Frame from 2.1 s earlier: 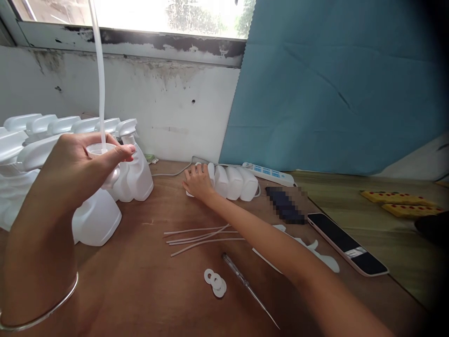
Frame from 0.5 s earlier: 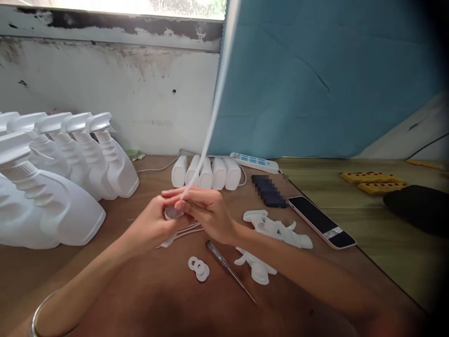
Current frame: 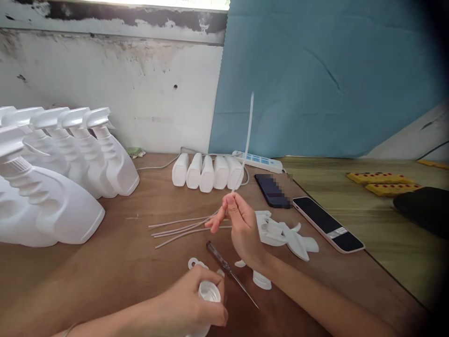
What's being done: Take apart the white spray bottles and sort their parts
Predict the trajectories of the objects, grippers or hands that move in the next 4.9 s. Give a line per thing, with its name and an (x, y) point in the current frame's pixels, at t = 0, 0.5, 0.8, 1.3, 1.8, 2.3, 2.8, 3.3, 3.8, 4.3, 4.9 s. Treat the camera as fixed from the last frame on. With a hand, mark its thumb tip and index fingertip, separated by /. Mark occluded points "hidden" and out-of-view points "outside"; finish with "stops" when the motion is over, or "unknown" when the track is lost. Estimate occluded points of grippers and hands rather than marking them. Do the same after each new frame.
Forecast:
white trigger spray head: (207, 300) (202, 253) (199, 243) (205, 255) (204, 255) (205, 256) (205, 258) (204, 258) (204, 262) (203, 265) (202, 258)
thin white dip tube: (248, 145) (184, 221) (189, 222) stops
clear-handled screwdriver: (229, 270) (229, 270) (229, 270) (226, 256) (241, 231) (247, 272) (242, 282) (245, 257) (241, 238) (234, 239) (232, 243)
white ring washer: (209, 292) (200, 257) (197, 247) (205, 261) (203, 262) (205, 263) (203, 265) (202, 264) (201, 270) (203, 271) (210, 268)
left hand: (224, 310)/(210, 301) (213, 261)/(204, 260) (215, 250)/(205, 251) (219, 275)/(215, 265) (210, 266)/(219, 261) (210, 268)/(210, 264) (209, 264)/(205, 262) (210, 263)/(208, 264) (206, 270)/(201, 264) (206, 275)/(201, 268) (212, 269)/(203, 265)
right hand: (227, 198)/(223, 214) (211, 219)/(212, 214) (231, 266)/(223, 254) (223, 253)/(226, 256) (244, 229)/(237, 213) (251, 280)/(246, 265) (232, 281)/(242, 282) (240, 264)/(244, 253) (243, 234)/(244, 233) (238, 228)/(238, 232) (237, 228)/(237, 235)

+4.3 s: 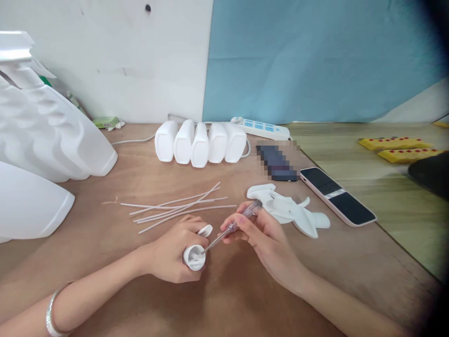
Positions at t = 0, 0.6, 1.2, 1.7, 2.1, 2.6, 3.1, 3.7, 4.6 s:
white trigger spray head: (196, 253) (194, 245) (183, 227) (202, 206) (246, 181) (245, 195) stops
clear-handled screwdriver: (233, 226) (230, 229) (246, 252) (237, 307) (253, 305) (256, 302) (258, 294) (239, 267) (210, 227)
white ring washer: (196, 256) (203, 255) (204, 272) stops
bunch of thin white tubes: (174, 212) (174, 212) (174, 212) (174, 212) (174, 212) (174, 212) (182, 211) (156, 227) (144, 231)
left hand: (198, 267)/(191, 260) (205, 260)/(193, 257) (202, 235)/(188, 241) (226, 209)/(227, 199) (265, 191)/(272, 168) (272, 185)/(268, 164) (187, 213)/(191, 207) (163, 227)/(170, 206) (177, 221)/(186, 202)
right hand: (238, 212)/(238, 215) (237, 211)/(237, 219) (247, 225)/(248, 235) (223, 284)/(222, 286) (233, 282)/(228, 283) (236, 276)/(232, 281) (235, 259)/(230, 272) (230, 228)/(224, 247) (209, 195)/(201, 213)

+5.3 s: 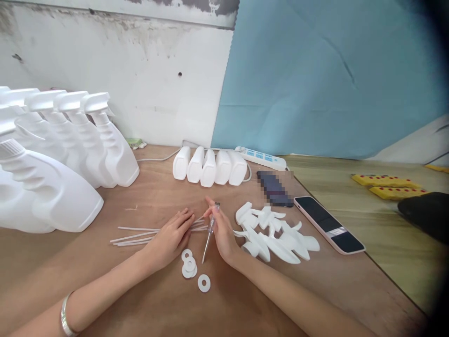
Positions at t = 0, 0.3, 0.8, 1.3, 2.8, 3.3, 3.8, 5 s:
clear-handled screwdriver: (210, 230) (209, 232) (221, 234) (230, 247) (203, 259) (218, 271) stops
white plastic bottle: (60, 192) (60, 192) (60, 192) (60, 192) hidden (190, 156) (217, 152) (166, 189)
white trigger spray head: (7, 129) (7, 129) (7, 129) (7, 129) hidden (28, 73) (73, 146) outside
left hand: (188, 231)/(197, 217) (187, 231)/(198, 218) (188, 239)/(203, 221) (205, 277)/(216, 267) unknown
right hand: (214, 207)/(205, 219) (212, 207)/(204, 218) (225, 207)/(219, 222) (234, 224)/(229, 241) (211, 257)/(211, 227) unknown

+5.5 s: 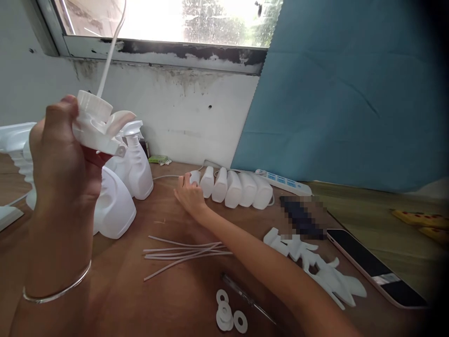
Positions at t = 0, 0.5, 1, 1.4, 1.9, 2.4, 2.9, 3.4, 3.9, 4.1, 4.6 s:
white trigger spray head: (98, 126) (153, 154) (194, 176) (222, 249) (226, 265) (225, 264) (225, 263) (227, 271) (234, 279) (235, 278) (226, 253)
thin white dip tube: (112, 47) (177, 85) (239, 122) (270, 192) (255, 189) (250, 190) (249, 189) (282, 178) (198, 251) (191, 240) hidden
white ring washer: hidden hidden hidden hidden hidden hidden hidden hidden (232, 267) (233, 265) (225, 247)
right hand: (177, 188)/(182, 179) (182, 179)/(187, 170) (217, 172)/(204, 164) (232, 228)/(228, 229) (229, 234)/(225, 241) (227, 231)/(225, 241) (226, 227)/(224, 237) (236, 223)/(231, 234) (232, 230)/(232, 234) (226, 235)/(227, 239) (246, 270)/(253, 279)

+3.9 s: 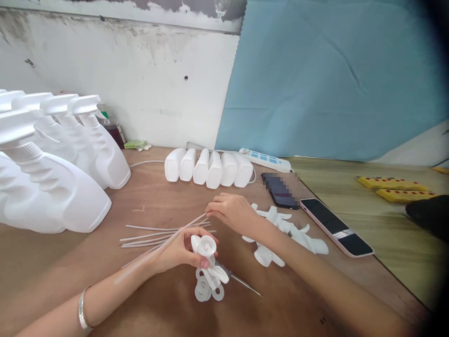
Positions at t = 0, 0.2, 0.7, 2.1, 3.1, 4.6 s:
clear-handled screwdriver: (232, 275) (232, 275) (232, 275) (227, 228) (232, 205) (227, 209)
white trigger spray head: (208, 257) (209, 256) (203, 233) (205, 229) (206, 228) (208, 238)
thin white dip tube: (172, 235) (164, 225) hidden hidden hidden hidden
white ring washer: (207, 246) (208, 244) (201, 228) (204, 226) (204, 225) (206, 233)
left hand: (211, 268)/(214, 245) (211, 265)/(211, 249) (209, 242)/(202, 228) (213, 236)/(212, 232) (213, 239)/(214, 232) (213, 242)/(213, 239)
right hand: (210, 210)/(211, 214) (205, 216)/(207, 220) (222, 246)/(229, 253) (229, 228)/(224, 237) (227, 206)/(239, 200) (224, 204)/(236, 196)

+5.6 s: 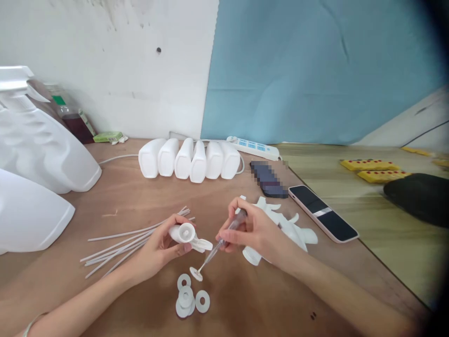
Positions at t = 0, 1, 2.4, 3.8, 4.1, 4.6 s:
clear-handled screwdriver: (224, 239) (217, 300) (208, 290) (222, 298) stops
white trigger spray head: (187, 236) (232, 233) (225, 238) stops
white plastic bottle: hidden hidden outside (190, 209) (170, 231) (90, 255)
white trigger spray head with tube: hidden hidden outside (329, 128) (305, 136) hidden
left hand: (194, 244)/(191, 232) (231, 243)/(229, 209) (20, 199)/outside (125, 268)/(130, 223) (127, 282)/(107, 233) (37, 255)/(65, 265)
right hand: (218, 234)/(234, 220) outside (225, 302)/(206, 306) (280, 116)/(287, 135) (270, 122)/(271, 142) unknown

